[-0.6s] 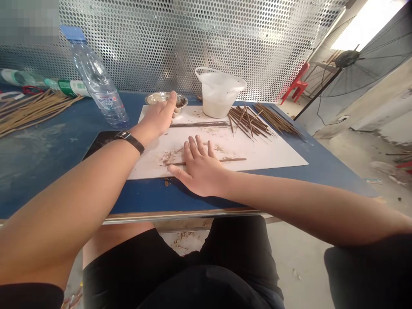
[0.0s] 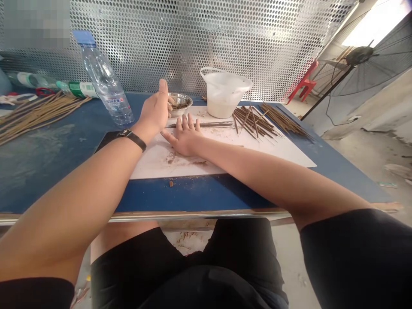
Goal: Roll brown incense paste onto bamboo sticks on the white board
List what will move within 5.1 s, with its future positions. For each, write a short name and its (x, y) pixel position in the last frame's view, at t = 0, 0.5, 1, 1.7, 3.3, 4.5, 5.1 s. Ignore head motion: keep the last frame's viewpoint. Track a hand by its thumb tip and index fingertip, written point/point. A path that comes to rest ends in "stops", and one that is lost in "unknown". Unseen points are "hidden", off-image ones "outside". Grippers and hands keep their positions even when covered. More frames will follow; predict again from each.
brown paste-coated incense stick: (208, 156) (207, 152) (209, 148) (208, 147) (206, 152) hidden hidden
left hand: (163, 76)/(177, 104) (166, 74)/(174, 105) (155, 73)/(161, 104) (158, 72)/(166, 104) (186, 98)/(179, 115) (214, 143)/(208, 125) (216, 154)/(212, 134)
right hand: (158, 131)/(178, 117) (159, 141)/(180, 127) (155, 132)/(177, 119) (155, 134)/(177, 123) (203, 134)/(202, 124) (204, 142)/(206, 129) (212, 151)/(218, 139)

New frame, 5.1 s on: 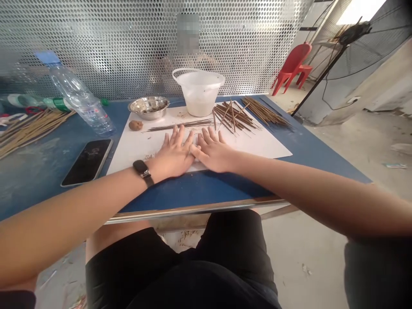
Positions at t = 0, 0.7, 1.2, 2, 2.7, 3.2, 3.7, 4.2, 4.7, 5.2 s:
brown paste-coated incense stick: hidden hidden (193, 148) (188, 142) (185, 141) (184, 141) (184, 140) (183, 140) (186, 141) (190, 140)
right hand: (186, 150)/(198, 137) (189, 158)/(199, 141) (190, 129)/(189, 115) (201, 131)/(202, 116) (217, 142)/(222, 141) (219, 137)/(220, 138) (223, 134)/(225, 136) (224, 124)/(222, 126) (221, 127)/(222, 129) (171, 145)/(170, 139)

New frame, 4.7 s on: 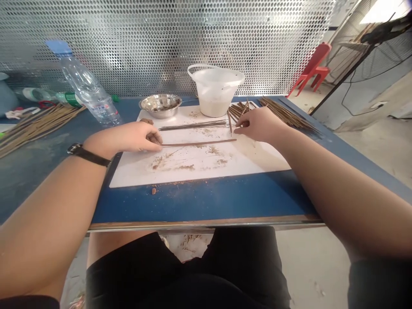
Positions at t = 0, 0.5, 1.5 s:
left hand: (161, 150)/(160, 147) (166, 149)/(162, 151) (176, 144)/(174, 147)
right hand: (236, 130)/(237, 132) (182, 147)/(181, 141) (178, 145)/(181, 149)

